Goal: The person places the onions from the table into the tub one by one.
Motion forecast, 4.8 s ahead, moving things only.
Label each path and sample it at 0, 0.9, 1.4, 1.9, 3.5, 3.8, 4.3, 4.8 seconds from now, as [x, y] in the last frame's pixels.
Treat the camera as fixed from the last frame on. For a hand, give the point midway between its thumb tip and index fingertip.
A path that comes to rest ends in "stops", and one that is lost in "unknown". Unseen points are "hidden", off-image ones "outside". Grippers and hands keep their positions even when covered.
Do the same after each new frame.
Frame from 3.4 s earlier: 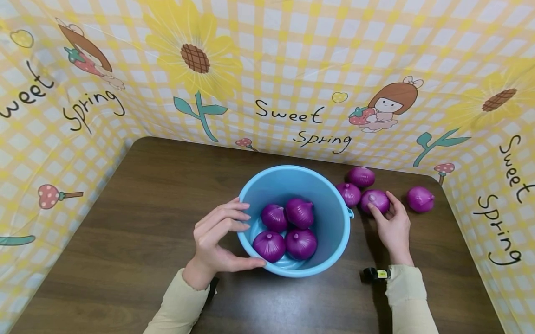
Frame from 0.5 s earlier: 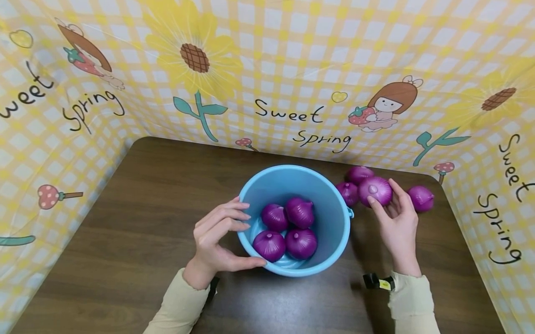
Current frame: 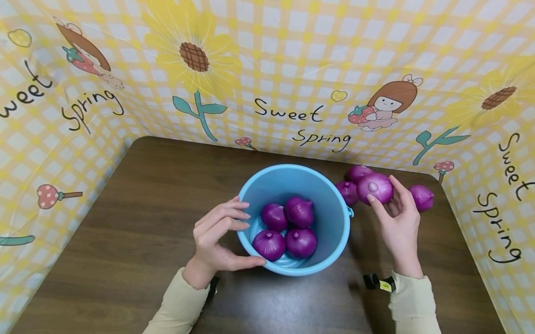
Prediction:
purple onion: [374, 189] [374, 187] [373, 186] [372, 186] hidden [352, 189] [343, 191] [334, 193]

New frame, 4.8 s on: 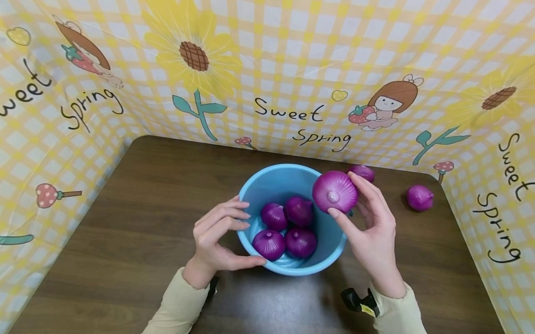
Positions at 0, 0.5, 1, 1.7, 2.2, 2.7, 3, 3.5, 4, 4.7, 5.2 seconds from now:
purple onion: [335, 193] [324, 197] [314, 202] [305, 205] [298, 207] [291, 251] stops
right hand: [330, 192] [318, 197] [310, 203] [299, 206] [291, 209] [290, 209] [293, 208] [300, 204] [311, 200] [332, 193] [345, 190]

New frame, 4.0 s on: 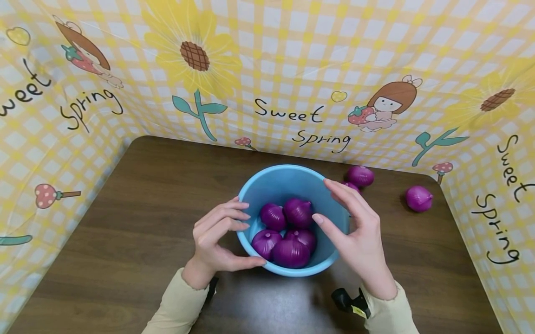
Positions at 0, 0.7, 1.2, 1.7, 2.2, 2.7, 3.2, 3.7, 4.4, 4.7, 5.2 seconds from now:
right hand: [311, 200] [331, 194] [345, 190] [351, 187] [358, 184] [364, 181] [368, 179] [372, 173] [367, 165] [362, 166] [358, 171]

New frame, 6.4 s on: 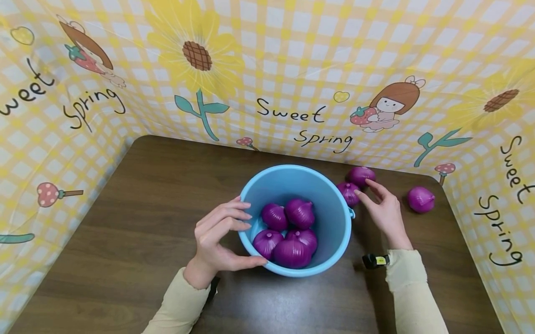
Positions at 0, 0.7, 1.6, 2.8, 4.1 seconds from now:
right hand: [351, 184] [349, 188] [343, 191] stops

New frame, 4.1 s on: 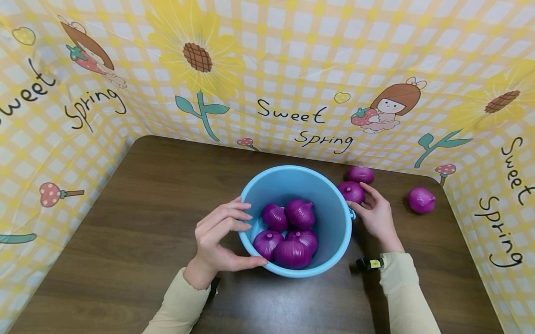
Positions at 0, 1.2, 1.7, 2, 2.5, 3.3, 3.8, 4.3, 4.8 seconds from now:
purple onion: [351, 194] [359, 186] [361, 182] [362, 179] [358, 180] [353, 183] [341, 188] [325, 194] [314, 200]
right hand: [345, 191] [354, 184] [357, 181] [357, 179] [355, 182] [352, 187] [340, 190] [324, 197] [313, 203]

